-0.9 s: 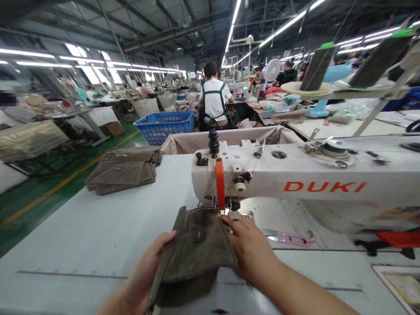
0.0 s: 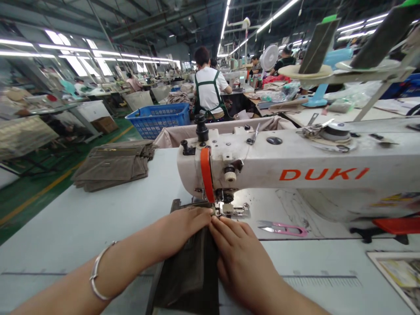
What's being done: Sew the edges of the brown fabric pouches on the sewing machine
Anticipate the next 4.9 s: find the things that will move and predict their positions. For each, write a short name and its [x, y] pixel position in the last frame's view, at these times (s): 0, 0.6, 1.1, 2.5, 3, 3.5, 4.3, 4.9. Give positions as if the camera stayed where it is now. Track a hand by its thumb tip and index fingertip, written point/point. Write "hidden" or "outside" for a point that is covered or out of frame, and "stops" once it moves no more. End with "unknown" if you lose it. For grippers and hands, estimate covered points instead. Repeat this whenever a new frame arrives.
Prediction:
brown fabric pouch: [189, 261] [189, 248] [188, 248] [188, 234] [189, 217] [191, 199] [185, 192] [177, 242]
left hand: [204, 226]/[220, 221] [202, 253]/[220, 242] [203, 296]/[213, 291] [201, 278]/[210, 282] [205, 247]/[214, 249] [206, 221]/[213, 221] [205, 212]/[211, 212] [215, 268]/[219, 248]
right hand: [215, 254]/[207, 224] [215, 263]/[207, 244] [222, 305]/[211, 304] unknown

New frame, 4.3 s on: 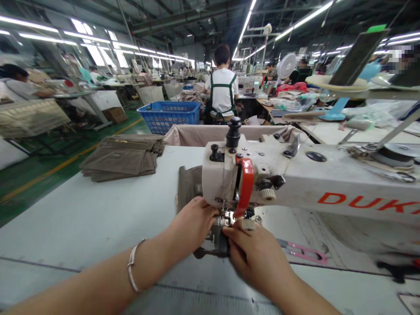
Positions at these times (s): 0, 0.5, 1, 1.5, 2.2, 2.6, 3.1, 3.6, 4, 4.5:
brown fabric pouch: [196, 194] [184, 249] [186, 223] [190, 204] [189, 211] [189, 210] [189, 202] stops
left hand: [215, 219]/[221, 220] [224, 286]/[230, 263] [219, 247]/[227, 239] [212, 229]/[220, 222] [218, 232]/[227, 230] [221, 229]/[227, 232] [220, 218]/[226, 222] [219, 217]/[225, 220] stops
right hand: [234, 241]/[224, 232] [239, 249]/[223, 244] [239, 242]/[224, 231] [245, 232]/[236, 228] [233, 237]/[226, 236] [234, 237]/[227, 241] [235, 227]/[228, 229] [234, 226]/[228, 227] stops

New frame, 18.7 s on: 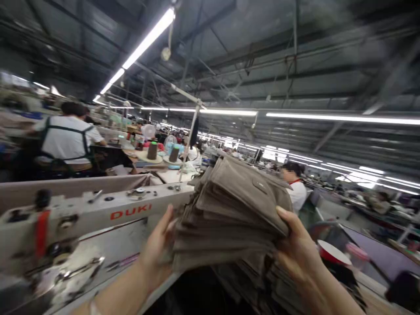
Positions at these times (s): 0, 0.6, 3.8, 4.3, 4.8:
stack of brown fabric pouches: [230, 214] [246, 236] hidden hidden hidden
right hand: [279, 212]/[264, 208] [269, 248]/[264, 243] unknown

